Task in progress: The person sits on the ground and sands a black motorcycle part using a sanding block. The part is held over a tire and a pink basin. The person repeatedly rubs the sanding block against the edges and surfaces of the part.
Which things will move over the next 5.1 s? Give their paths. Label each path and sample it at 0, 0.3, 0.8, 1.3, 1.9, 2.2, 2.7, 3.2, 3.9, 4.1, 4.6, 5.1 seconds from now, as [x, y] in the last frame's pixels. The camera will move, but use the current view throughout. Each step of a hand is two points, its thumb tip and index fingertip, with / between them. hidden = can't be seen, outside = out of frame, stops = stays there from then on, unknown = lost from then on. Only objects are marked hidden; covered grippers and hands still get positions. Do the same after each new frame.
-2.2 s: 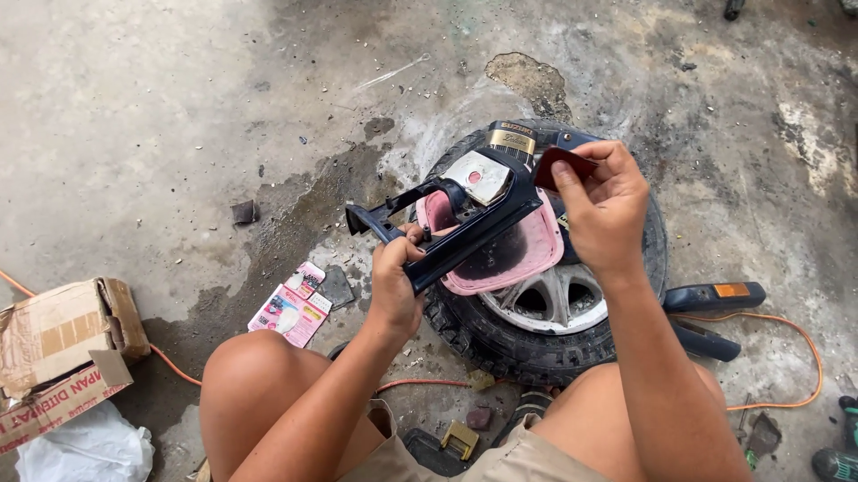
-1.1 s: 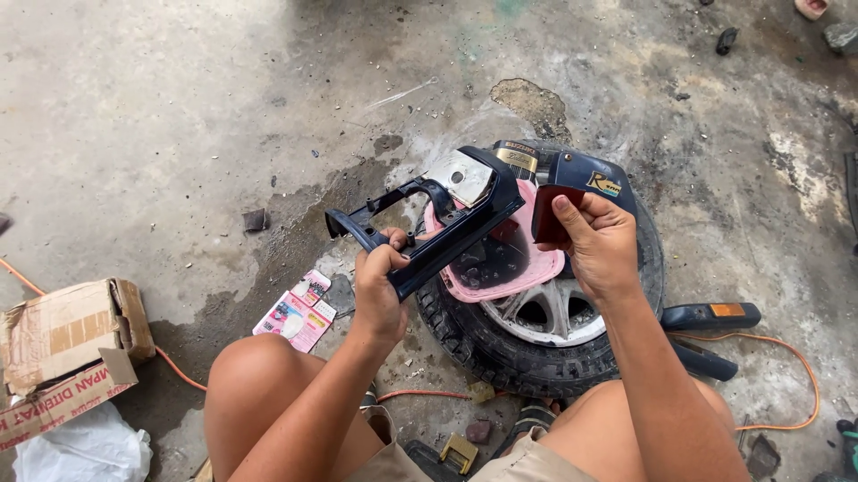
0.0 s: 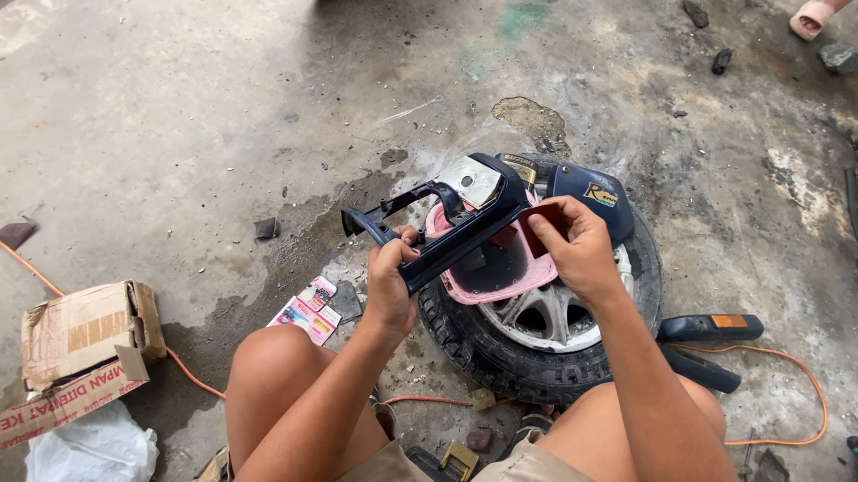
black plastic motorcycle part: [445, 220] [441, 221] [445, 217] [448, 212] [442, 216] [440, 213] [433, 209] [427, 206] [433, 200] [435, 207] [443, 211] [456, 209]
reddish-brown sanding pad: [540, 228] [521, 225] [514, 224] [512, 237] [495, 260] [493, 261] [490, 263] [487, 265] [492, 255] [526, 226] [517, 241] [518, 252]
left hand: [411, 253]/[404, 241] [411, 253]/[407, 240] [416, 257]/[408, 246] [435, 267]/[423, 252] [438, 279]/[425, 267] [448, 282]/[433, 273] [450, 278]/[434, 270] [442, 275]/[428, 266] [435, 277]/[419, 260] [438, 293]/[421, 277] [452, 296]/[431, 282] [447, 293]/[441, 274]
right hand: [528, 218]/[532, 209] [504, 227]/[518, 217] [524, 242]/[510, 219] [520, 236]/[498, 233] [503, 266]/[482, 257] [517, 247]/[499, 248] [501, 250]/[487, 253] [487, 262]/[471, 263] [492, 252]/[477, 248] [530, 228]/[516, 223] [513, 244]/[506, 238] [523, 262]/[508, 247]

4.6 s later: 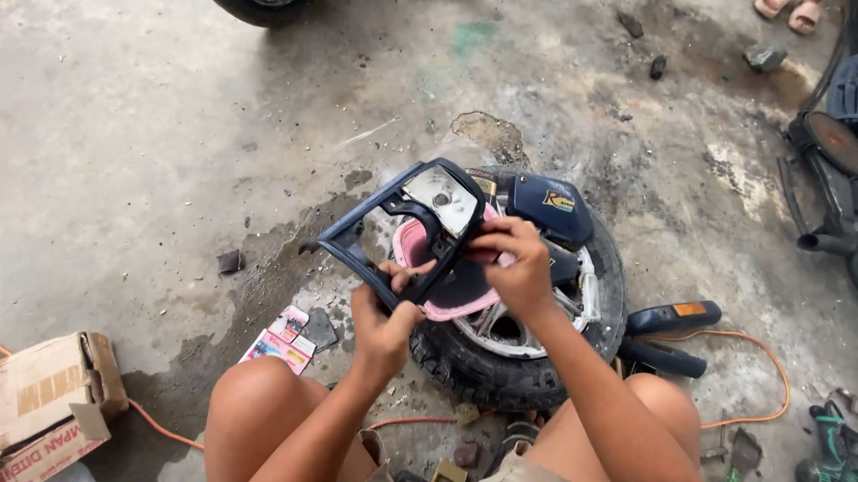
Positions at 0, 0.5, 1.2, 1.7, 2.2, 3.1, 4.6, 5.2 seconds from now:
black plastic motorcycle part: [406, 228] [419, 225] [429, 233] [426, 229] [428, 231] [418, 229] [429, 227] [415, 236]
reddish-brown sanding pad: [483, 252] [485, 262] [500, 254] [510, 233] [502, 251] [506, 235] [592, 235] [516, 251]
left hand: [422, 311]/[400, 299] [418, 308]/[410, 290] [422, 316]/[420, 298] [421, 314]/[420, 291] [420, 313]/[417, 289] [428, 312]/[409, 298] [385, 305]/[373, 282] [397, 315]/[376, 291]
right hand: [479, 254]/[471, 250] [490, 272]/[474, 258] [506, 259]/[489, 253] [516, 244]/[501, 235] [505, 252]/[491, 247] [513, 239]/[490, 243] [572, 230]/[583, 229] [504, 255]/[504, 247]

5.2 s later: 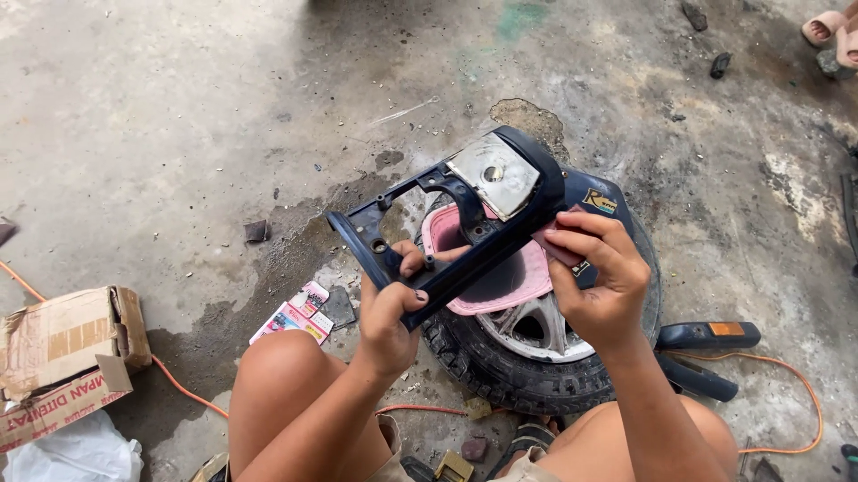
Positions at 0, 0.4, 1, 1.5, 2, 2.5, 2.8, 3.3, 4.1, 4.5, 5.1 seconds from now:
black plastic motorcycle part: [453, 220] [442, 208] [444, 216] [447, 212] [443, 218] [447, 222] [453, 224] [450, 225] [446, 236] [456, 234] [461, 232]
reddish-brown sanding pad: [558, 244] [526, 252] [536, 237] [520, 256] [508, 267] [525, 253] [520, 255] [520, 261] [519, 270] [544, 244] [554, 239]
left hand: [427, 300]/[407, 273] [436, 306]/[409, 280] [450, 317]/[423, 298] [443, 303]/[419, 285] [431, 295]/[410, 275] [431, 290]/[409, 270] [423, 287]/[405, 270] [422, 275]/[423, 250] [421, 288]/[422, 260] [429, 291]/[434, 264] [437, 291]/[435, 263]
right hand: [544, 247]/[546, 238] [520, 248]/[512, 244] [532, 236]/[520, 237] [515, 259]/[504, 251] [498, 268]/[485, 261] [519, 251]/[507, 241] [513, 255]/[500, 248] [521, 252]/[506, 246] [515, 279]/[503, 260] [548, 246]/[537, 238] [556, 242]/[546, 235]

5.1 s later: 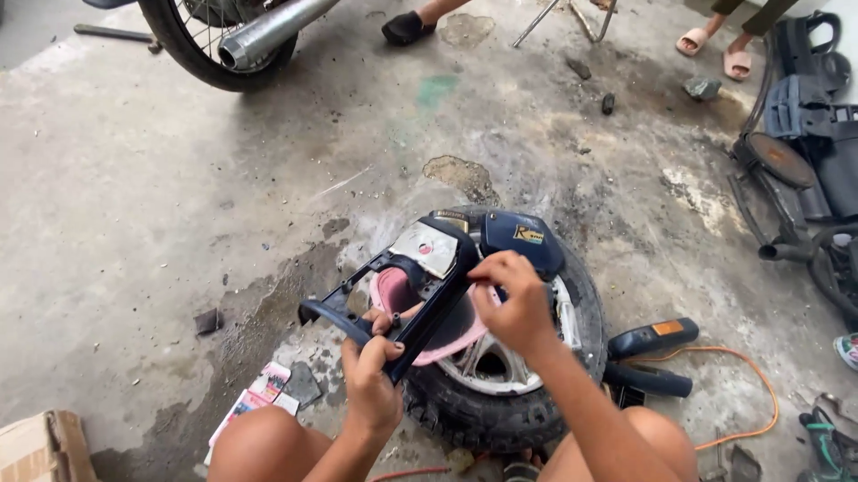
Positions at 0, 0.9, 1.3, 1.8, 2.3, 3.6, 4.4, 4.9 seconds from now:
black plastic motorcycle part: [401, 291] [395, 278] [392, 281] [393, 280] [392, 280] [394, 293] [395, 285] [387, 274]
reddish-brown sanding pad: [480, 283] [480, 273] [480, 269] [484, 272] hidden [491, 271] [435, 312] [488, 268]
left hand: [385, 349]/[381, 323] [391, 346]/[371, 334] [383, 340]/[368, 328] [360, 339]/[349, 325] [372, 339]/[356, 328] [343, 354]/[334, 333] [374, 321]/[360, 310] [380, 320]/[375, 310]
right hand: [482, 285]/[473, 281] [455, 310]/[444, 303] [476, 273]/[467, 270] [480, 271]/[468, 267] [458, 292]/[448, 288] [483, 271]/[475, 260] [437, 319]/[415, 310] [488, 265]/[485, 257]

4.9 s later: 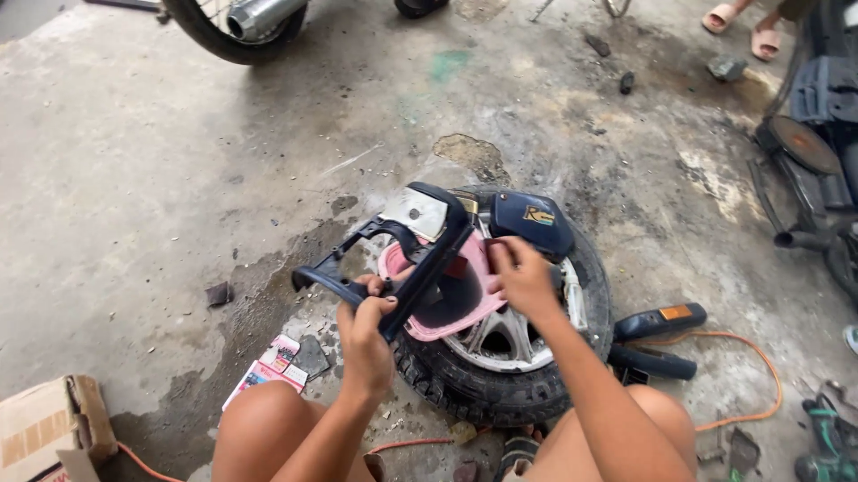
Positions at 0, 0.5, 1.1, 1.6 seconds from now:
black plastic motorcycle part: [394, 256] [384, 271] [404, 251] [422, 248]
left hand: [386, 302]/[381, 292] [372, 307]/[377, 292] [412, 287]/[395, 276] [411, 273]/[416, 274]
right hand: [496, 250]/[492, 242] [451, 313]/[446, 308] [475, 251]/[473, 233] [441, 306]/[424, 276]

